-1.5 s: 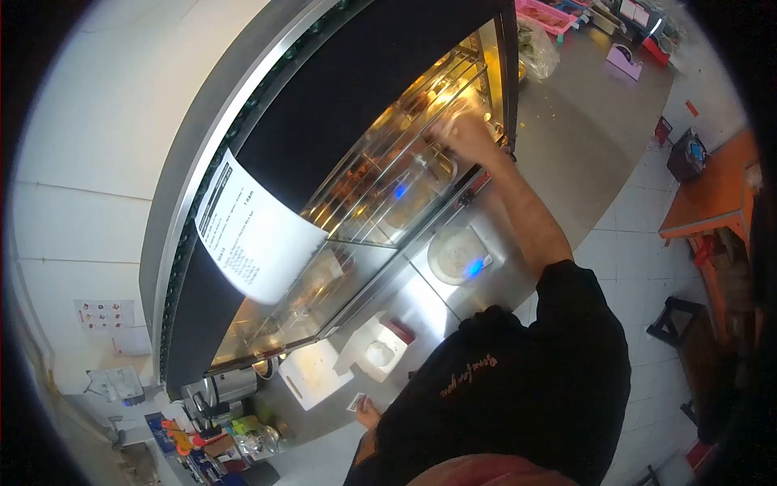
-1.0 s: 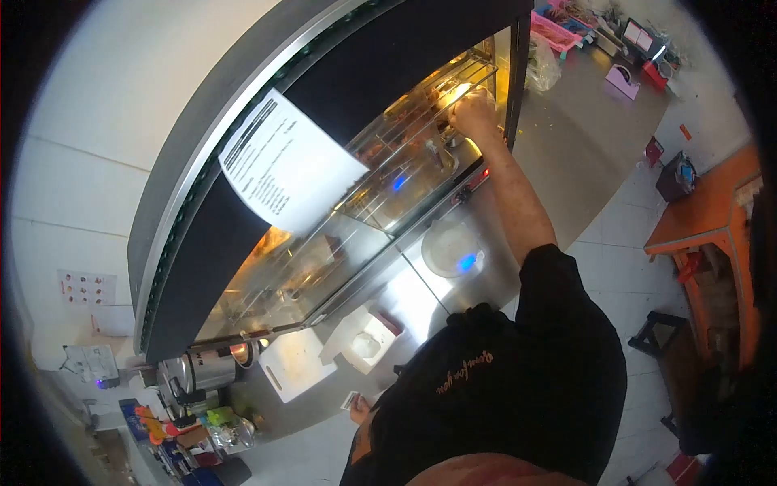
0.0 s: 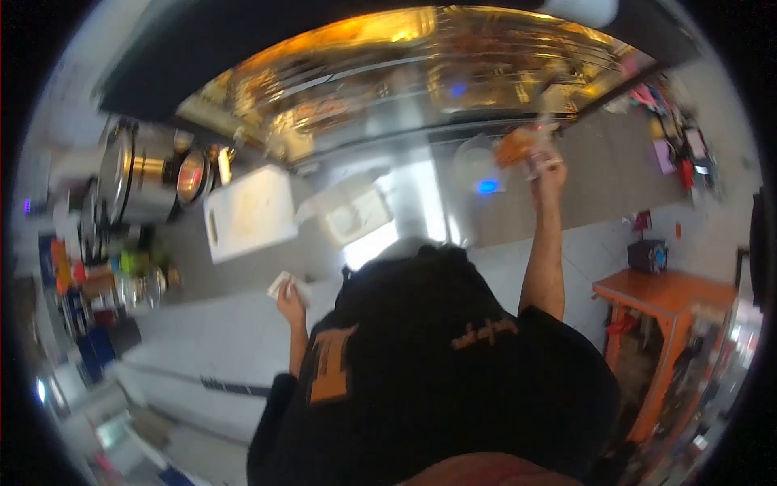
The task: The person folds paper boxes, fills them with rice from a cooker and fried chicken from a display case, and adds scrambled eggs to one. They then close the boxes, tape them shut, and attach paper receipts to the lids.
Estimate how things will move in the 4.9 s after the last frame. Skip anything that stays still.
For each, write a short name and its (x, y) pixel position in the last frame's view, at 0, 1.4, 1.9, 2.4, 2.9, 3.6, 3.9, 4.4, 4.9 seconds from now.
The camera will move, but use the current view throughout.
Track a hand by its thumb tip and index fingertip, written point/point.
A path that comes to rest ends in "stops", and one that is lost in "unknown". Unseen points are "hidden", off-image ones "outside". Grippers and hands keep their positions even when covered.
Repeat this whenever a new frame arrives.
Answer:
paper takeaway box: (352, 213) (352, 213) (352, 213) (352, 213) (352, 213) (352, 213) (352, 213) (370, 217) (469, 228)
printed paper receipt: (287, 287) (267, 265) (255, 269) (271, 230) (255, 224) (302, 252) (252, 249) (255, 223) (550, 187)
fried chicken piece: (515, 147) (363, 211) (363, 211) (364, 211) (364, 211) (364, 211) (364, 211) (367, 218) (476, 229)
metal tongs: (540, 146) (366, 243) (206, 140) (238, 152) hidden hidden hidden hidden hidden
sliding glass door of display case: (407, 79) (407, 79) (407, 79) (407, 79) (468, 86) (518, 70) (528, 67) stops
left hand: (292, 284)/(288, 279) (278, 268)/(275, 261) (262, 268)/(260, 260) (282, 237)/(279, 229) (271, 217)/(251, 212) (320, 245)/(293, 237) (289, 250)/(229, 240) (321, 248)/(231, 195) (568, 217)/(548, 152)
right hand: (533, 152)/(533, 145) (351, 258)/(355, 256) (208, 165)/(203, 155) (341, 100)/(351, 104) (553, 83)/(558, 91) (612, 92)/(608, 101) (421, 186)/(426, 196) (388, 206)/(388, 205) (502, 221)/(499, 228)

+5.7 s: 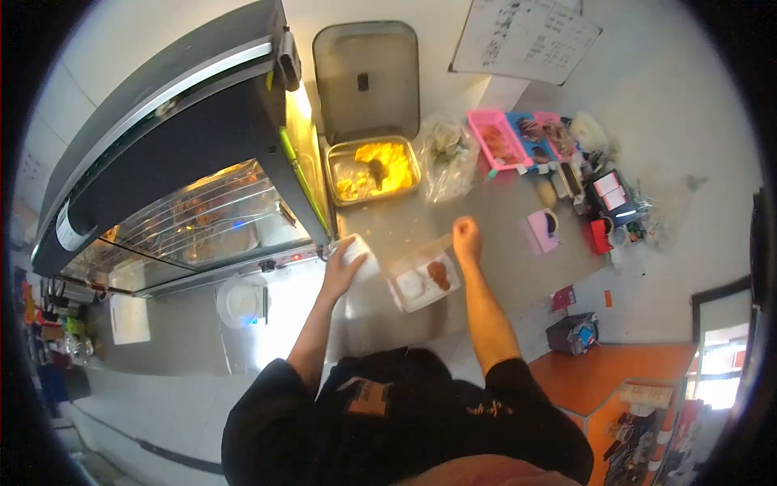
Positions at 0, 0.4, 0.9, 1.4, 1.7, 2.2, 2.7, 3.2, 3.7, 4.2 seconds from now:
printed paper receipt: (358, 255) (378, 233) (379, 209) (379, 212) (376, 216) (373, 215) (361, 242) (352, 268) (353, 276) (370, 308)
black serving spoon: (378, 174) (382, 156) (399, 138) (384, 153) (358, 171) (355, 180) (381, 162) (447, 269) (403, 167) (384, 172)
scoop of scrambled eggs: hidden hidden hidden hidden hidden hidden (371, 163) (436, 280) stops
left hand: (365, 255)/(356, 237) (368, 216)/(372, 220) (363, 195)/(375, 202) (364, 197)/(373, 207) (362, 200)/(366, 207) (362, 198)/(364, 206) (363, 244)/(360, 232) (357, 268)/(354, 261) (359, 283)/(354, 267) (379, 307)/(367, 300)
right hand: (457, 223)/(457, 226) (375, 174)/(381, 173) (401, 157)/(403, 159) (392, 173)/(393, 173) (365, 190)/(368, 189) (351, 183)/(351, 189) (391, 164)/(388, 168) (456, 281)/(456, 274) (413, 176)/(411, 174) (456, 144)/(456, 143)

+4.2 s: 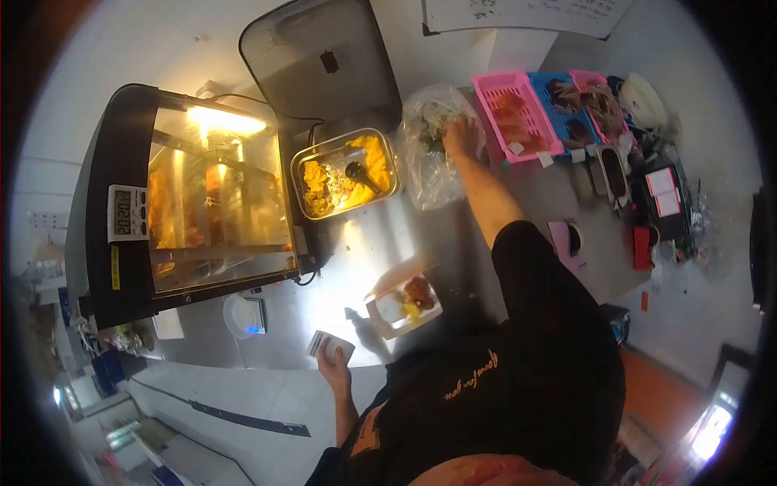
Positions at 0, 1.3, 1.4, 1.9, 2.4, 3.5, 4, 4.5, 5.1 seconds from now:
printed paper receipt: (330, 349) (524, 282) (524, 280) (525, 281) (520, 278) stops
blue pen: hidden hidden hidden (642, 238) (541, 308) (544, 290) (539, 277) stops
red sauce packet: hidden hidden hidden hidden hidden hidden (610, 104) (590, 106) (423, 303)
left hand: (337, 349)/(329, 339) (532, 299)/(527, 275) (530, 297)/(529, 274) (528, 303)/(524, 272) (525, 307)/(521, 273) (523, 307)/(520, 271) (527, 306)/(518, 270) (512, 296)/(506, 285) (387, 316)/(358, 303)
right hand: (451, 130)/(452, 127) (642, 206)/(644, 205) (637, 205)/(640, 202) (640, 244)/(638, 243) (535, 300)/(536, 299) (539, 284)/(538, 280) (615, 112)/(614, 108) (591, 111)/(585, 106) (414, 349)/(404, 328)

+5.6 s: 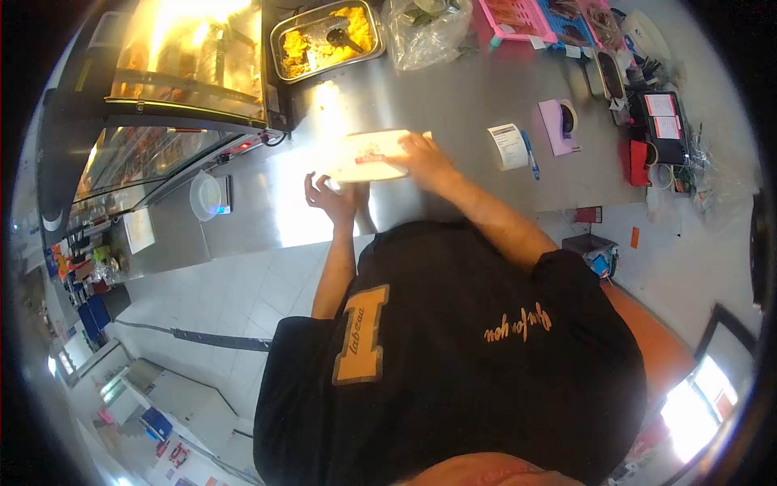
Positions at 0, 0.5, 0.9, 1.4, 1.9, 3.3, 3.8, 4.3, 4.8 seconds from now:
paper takeaway box: (374, 158) (386, 162) (389, 166) (396, 169) (400, 165) (484, 148) (492, 155) (495, 160) (496, 161)
printed paper receipt: (507, 147) (507, 147) (507, 147) (507, 147) (507, 147) (507, 147) (499, 76) (499, 160) (505, 167)
purple tape dispenser: (560, 126) (560, 126) (560, 126) (560, 126) (560, 126) (560, 126) (560, 126) (562, 127) (539, 103)
left hand: (350, 177)/(323, 173) (368, 169)/(350, 159) (347, 176)/(355, 174) (377, 190)/(364, 154) (404, 198)/(411, 171) (498, 161)/(486, 134) (505, 170)/(494, 150) (509, 186)/(500, 152) (512, 186)/(504, 163)
right hand: (408, 166)/(385, 156) (406, 158)/(414, 144) (414, 136)/(412, 136) (423, 160)/(416, 137) (439, 174)/(430, 161) (508, 152)/(515, 156) (522, 84)/(514, 76) (586, 142)/(604, 124) (559, 118)/(558, 117)

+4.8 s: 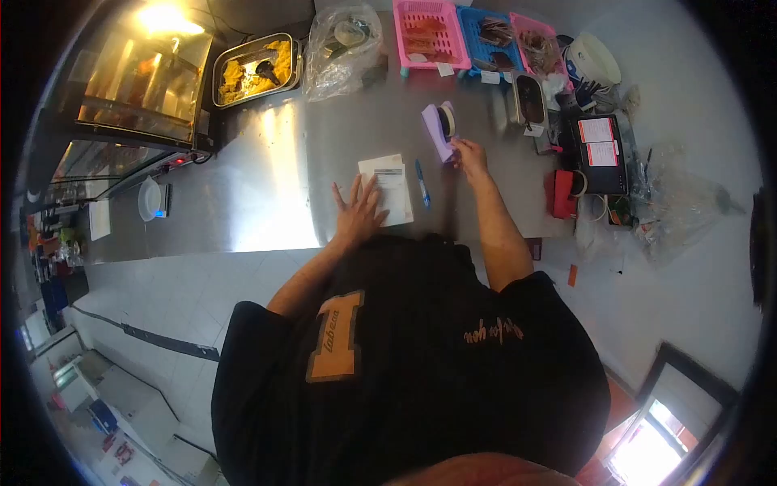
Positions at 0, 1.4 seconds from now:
left hand: (385, 213)/(378, 191) (376, 177)/(369, 155)
right hand: (450, 144)/(451, 144) (465, 140)/(473, 138)

